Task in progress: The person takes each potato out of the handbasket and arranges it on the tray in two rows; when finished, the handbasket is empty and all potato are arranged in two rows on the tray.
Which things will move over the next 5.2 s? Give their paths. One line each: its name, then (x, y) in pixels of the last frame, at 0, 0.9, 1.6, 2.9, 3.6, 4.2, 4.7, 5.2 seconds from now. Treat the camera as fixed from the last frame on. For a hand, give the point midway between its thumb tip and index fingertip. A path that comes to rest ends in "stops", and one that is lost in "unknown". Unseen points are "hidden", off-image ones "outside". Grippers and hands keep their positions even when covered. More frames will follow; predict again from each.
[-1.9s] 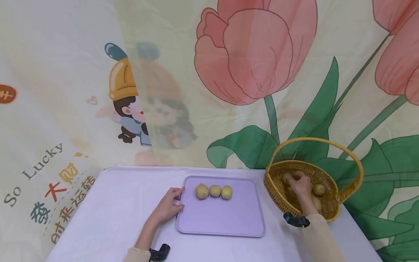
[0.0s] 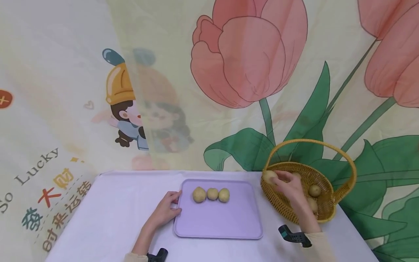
round yellow potato: (269, 177) (248, 182) (239, 191) (237, 195) stops
right hand: (272, 175) (250, 181) (240, 190) stops

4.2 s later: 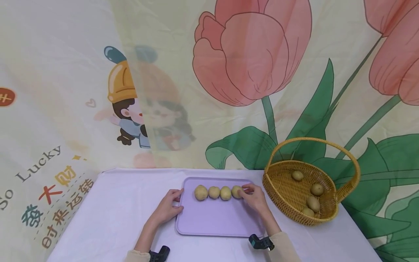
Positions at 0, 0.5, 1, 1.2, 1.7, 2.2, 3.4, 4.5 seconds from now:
right hand: (240, 191) (240, 191) (240, 190) (240, 190) (240, 190) (242, 189) (284, 168) unknown

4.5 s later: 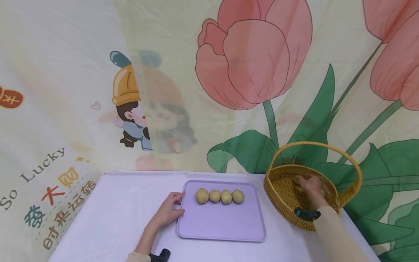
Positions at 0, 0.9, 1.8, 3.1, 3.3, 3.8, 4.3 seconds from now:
round yellow potato: hidden (298, 179) (296, 178) (276, 181) (272, 183) (255, 188) (228, 199)

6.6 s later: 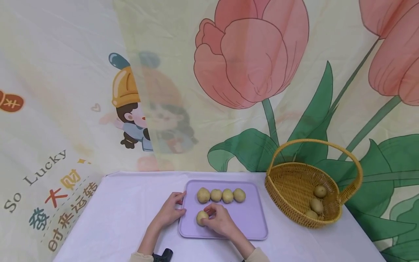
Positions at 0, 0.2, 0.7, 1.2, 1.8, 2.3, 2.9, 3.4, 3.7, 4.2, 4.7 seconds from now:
right hand: (202, 218) (202, 218) (201, 218) (202, 217) (216, 202) (237, 189) (282, 183) (301, 189) (302, 194) (312, 193) (313, 196)

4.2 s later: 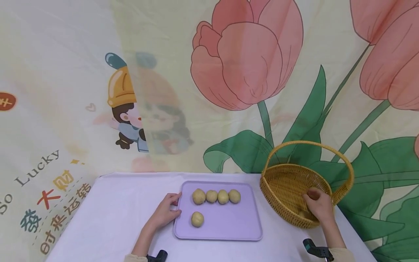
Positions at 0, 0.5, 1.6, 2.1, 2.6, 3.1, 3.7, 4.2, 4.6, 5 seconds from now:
oval yellow potato: hidden (308, 205) (308, 204) (304, 204) (299, 198) (288, 192) (272, 191) (254, 193) (242, 198) (228, 207)
right hand: (306, 193) (307, 196) (309, 200) (305, 200) (300, 195) (288, 190) (272, 190) (253, 193) (241, 198) (228, 206)

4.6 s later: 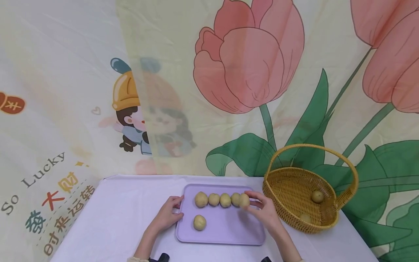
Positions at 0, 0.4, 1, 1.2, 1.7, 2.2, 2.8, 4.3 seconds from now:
oval yellow potato: (244, 202) (230, 210) (216, 221) (214, 222) stops
right hand: (243, 201) (230, 209) (214, 220) (212, 222) (211, 222) (210, 222) (215, 216) (288, 189)

